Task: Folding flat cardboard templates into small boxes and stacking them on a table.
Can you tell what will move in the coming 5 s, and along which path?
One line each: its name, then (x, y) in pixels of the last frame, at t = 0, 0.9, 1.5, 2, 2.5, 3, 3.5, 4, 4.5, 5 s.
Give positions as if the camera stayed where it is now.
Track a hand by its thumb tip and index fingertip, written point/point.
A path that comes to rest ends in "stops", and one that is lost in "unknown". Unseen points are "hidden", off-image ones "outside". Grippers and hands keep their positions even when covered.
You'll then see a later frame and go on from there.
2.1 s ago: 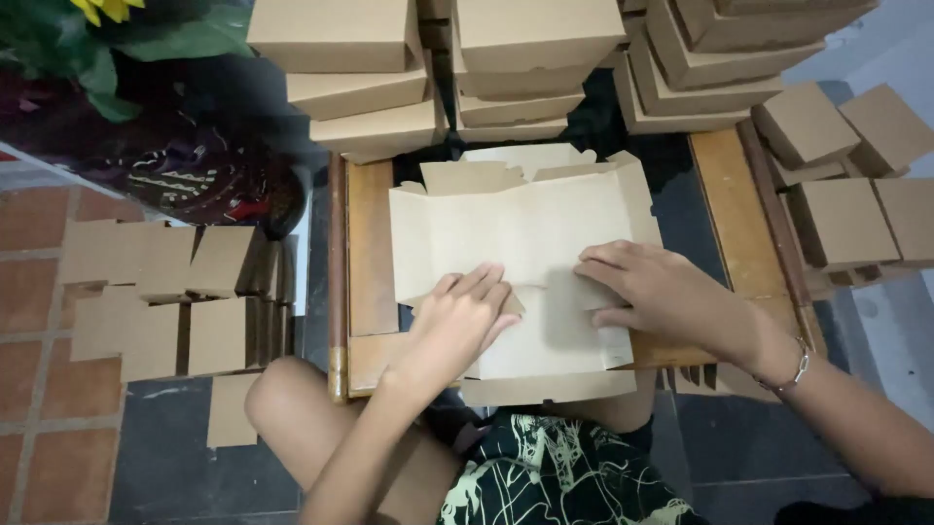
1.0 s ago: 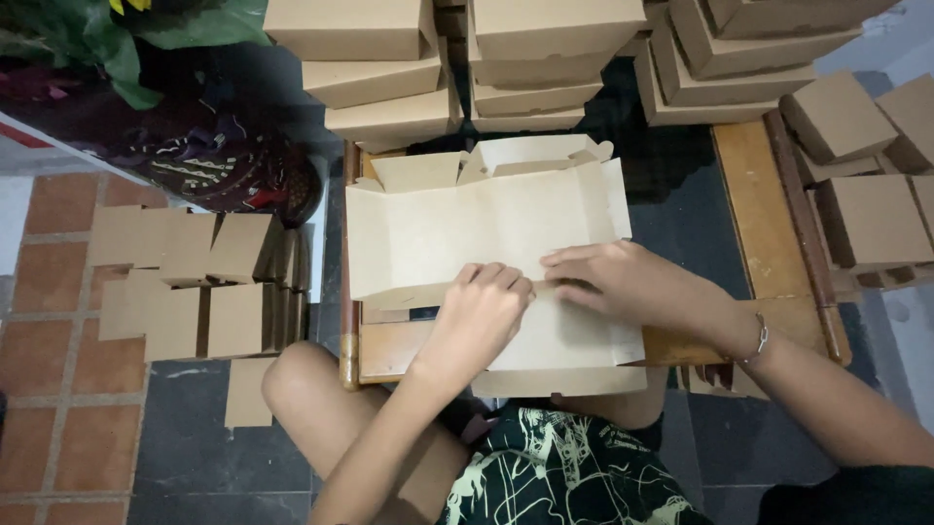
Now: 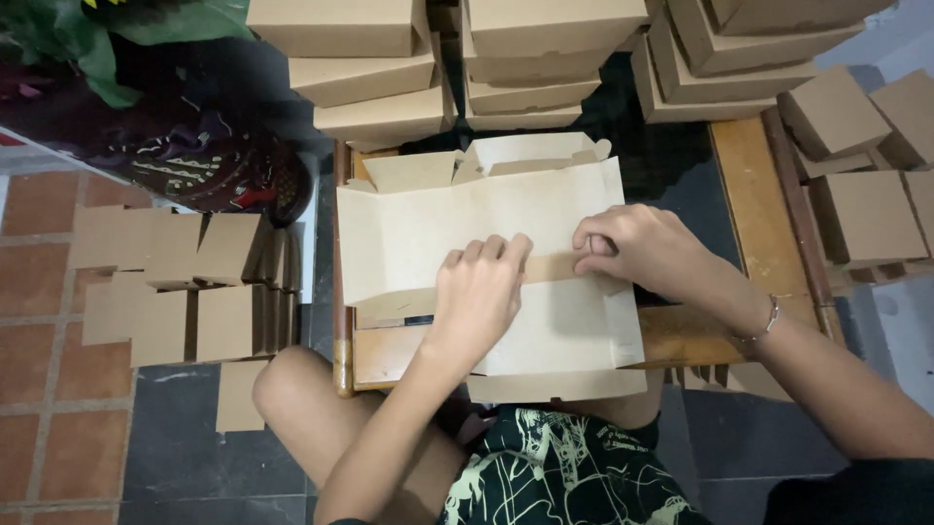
brown cardboard box template: (479, 229) (472, 230) (476, 228) (476, 230) (431, 236) stops
left hand: (515, 275)/(515, 265) (508, 305)/(504, 274) (515, 293)/(510, 275) (550, 282)/(550, 281) (504, 290)/(501, 297) (530, 300)/(528, 291) (539, 313)/(542, 290) (534, 314)/(533, 278) (531, 312)/(525, 275) (527, 311)/(532, 276)
right hand: (581, 268)/(592, 256) (507, 285)/(520, 255) (570, 291)/(603, 240) (593, 320)/(591, 267) (561, 321)/(545, 274) (561, 319)/(549, 273) (552, 284)/(557, 265) (550, 287)/(562, 262) (540, 287)/(548, 263) (567, 288)/(586, 257)

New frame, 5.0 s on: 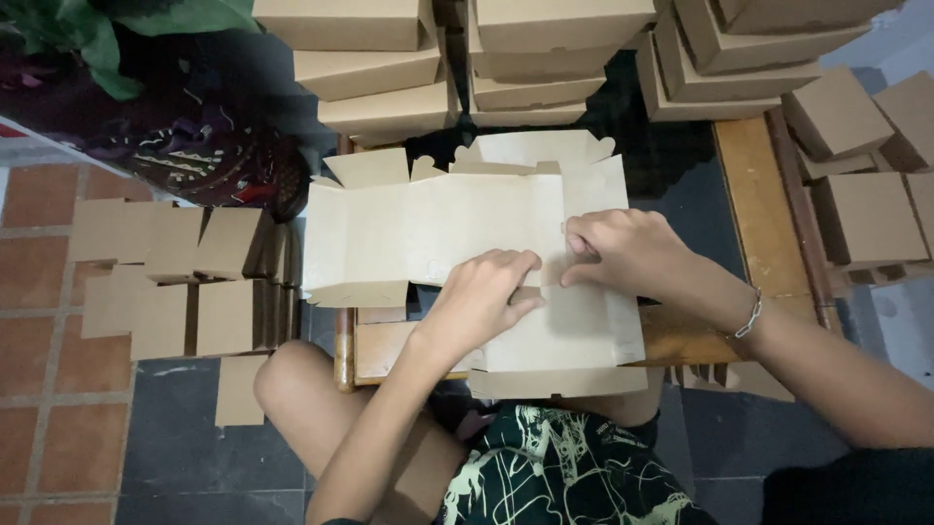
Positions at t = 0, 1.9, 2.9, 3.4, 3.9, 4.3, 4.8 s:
brown cardboard box template: (435, 229) (474, 242) (475, 164) (455, 160) (468, 152) (475, 154) (484, 154)
left hand: (531, 307)/(536, 272) (446, 293)/(401, 335) (532, 152)/(537, 155) (535, 146)/(547, 161) (550, 157)/(559, 173) (557, 170)/(561, 176) (564, 182)/(563, 169)
right hand: (571, 285)/(590, 254) (570, 487)/(571, 450) (620, 170)/(591, 122) (620, 140)/(599, 114) (585, 156)/(582, 126) (578, 165)/(585, 135) (577, 174)/(596, 143)

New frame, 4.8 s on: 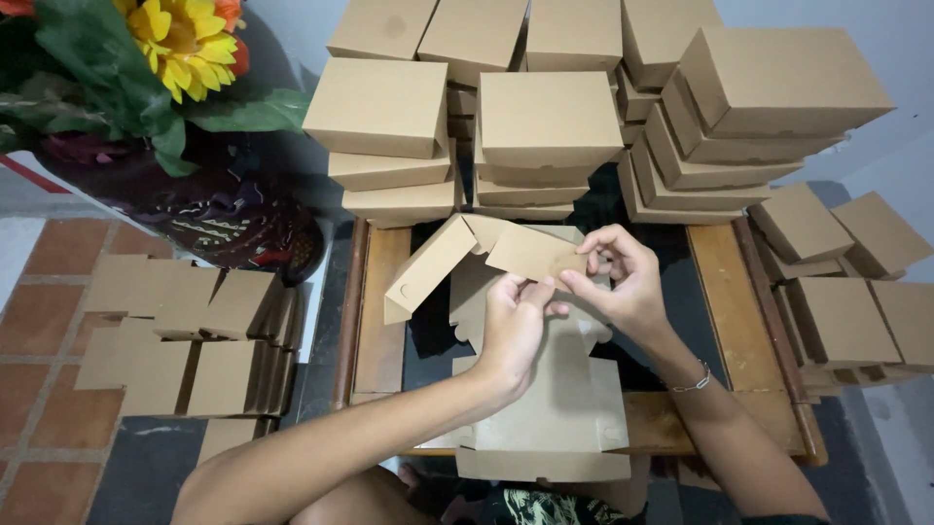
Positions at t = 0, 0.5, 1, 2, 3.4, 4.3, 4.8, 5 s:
brown cardboard box template: (485, 251) (490, 252) (492, 254) (482, 248) (463, 257) (472, 277) (473, 285) (471, 288)
left hand: (552, 280)/(552, 268) (549, 282)/(553, 270) (550, 284)/(555, 273) (547, 269)/(552, 261) (522, 260)/(539, 276) (542, 268)/(546, 298) (542, 263)/(556, 298) (547, 262)/(563, 302)
right hand: (563, 273)/(580, 249) (567, 270)/(586, 257) (569, 265)/(590, 258) (570, 263)/(588, 232) (548, 295)/(545, 270) (555, 280)/(558, 242) (559, 264)/(558, 247) (561, 264)/(560, 252)

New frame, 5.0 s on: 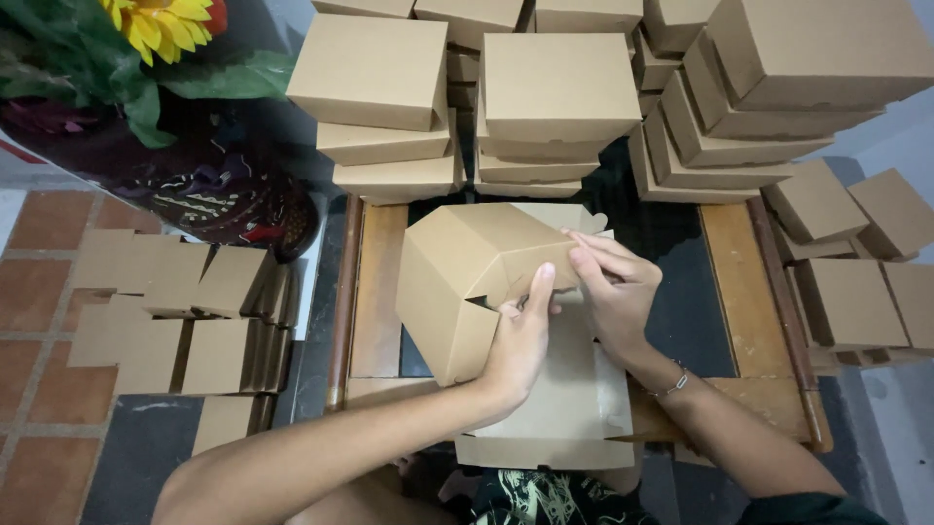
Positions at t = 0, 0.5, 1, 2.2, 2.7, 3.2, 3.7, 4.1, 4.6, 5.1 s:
brown cardboard box template: (473, 273) (463, 269) (464, 273) (464, 272) (462, 258) (500, 267) (535, 292) (541, 334) (543, 349) (537, 350)
left hand: (556, 247)/(571, 290) (538, 250)/(555, 285) (538, 249)/(558, 281) (549, 267)/(560, 313) (571, 255)/(563, 269) (563, 266)/(535, 257) (555, 279)/(547, 272) (521, 269)/(552, 250) (614, 291)/(614, 263) (608, 279)/(614, 268)
right hand: (570, 248)/(569, 235) (558, 258)/(564, 240) (554, 260)/(562, 240) (570, 246)/(569, 250) (549, 273)/(563, 249) (646, 252)/(602, 242) (636, 225)/(622, 212) (632, 229)/(616, 209) (591, 261)/(604, 214) (585, 267)/(579, 237)

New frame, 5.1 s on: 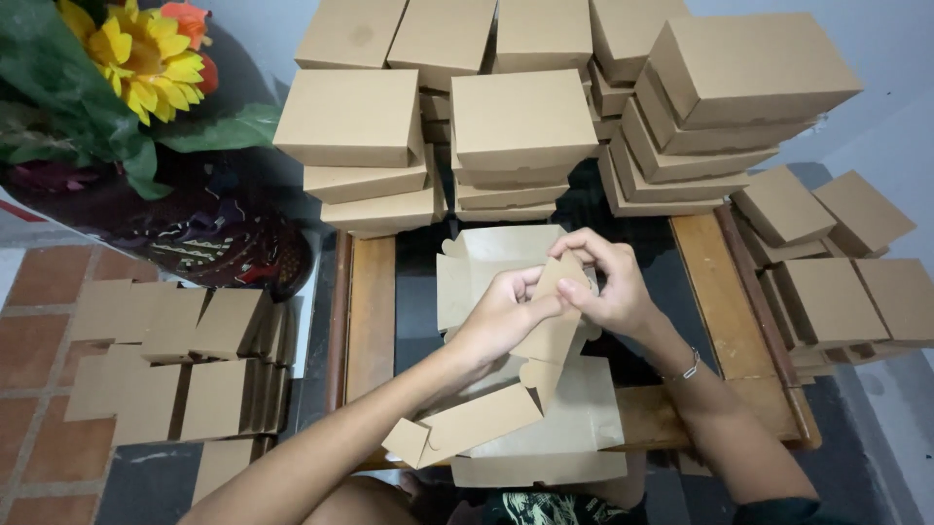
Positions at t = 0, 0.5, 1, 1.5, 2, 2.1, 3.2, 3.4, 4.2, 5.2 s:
brown cardboard box template: (518, 365) (520, 367) (515, 369) (518, 360) (513, 367) (512, 375) (457, 311) (457, 303) (488, 307) (488, 305)
left hand: (578, 292)/(584, 281) (570, 300)/(576, 289) (552, 283)/(558, 269) (532, 266)/(552, 269) (543, 259)/(542, 261) (555, 269)/(549, 281) (542, 291)/(541, 264) (545, 296)/(544, 267) (556, 295)/(555, 285) (559, 293)/(550, 273)
right hand: (557, 282)/(549, 255) (548, 283)/(568, 246) (550, 264)/(559, 222) (549, 264)/(542, 240) (580, 279)/(575, 256) (571, 290)/(578, 269) (535, 272)/(538, 270) (536, 267)/(535, 272) (559, 274)/(578, 277) (565, 267)/(584, 268)

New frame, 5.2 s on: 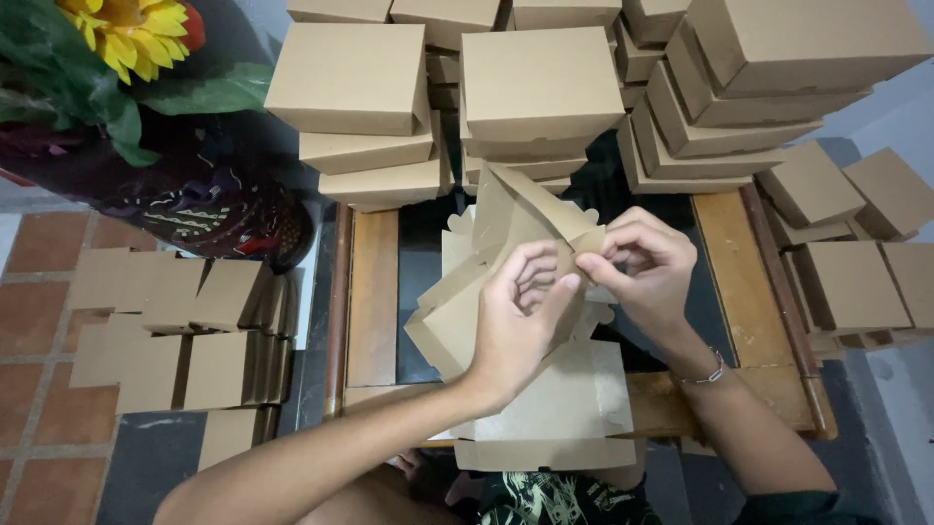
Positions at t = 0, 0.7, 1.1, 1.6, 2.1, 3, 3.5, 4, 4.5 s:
brown cardboard box template: (496, 286) (505, 309) (502, 339) (502, 354) (497, 352) (490, 347) (479, 325) (475, 302) (477, 318)
left hand: (574, 276)/(565, 254) (569, 279)/(582, 246) (574, 286)/(608, 265) (556, 267)/(578, 255) (542, 255)/(561, 245) (537, 254)/(559, 241) (501, 220)/(520, 210) (460, 188)/(471, 191) (464, 194)/(479, 233)
right hand: (580, 247)/(599, 249) (596, 250)/(604, 228) (593, 262)/(606, 249) (581, 245)/(584, 231) (577, 248)/(580, 233) (577, 242)/(570, 244) (557, 246)/(549, 242) (557, 245)/(545, 207) (551, 251)/(539, 220)

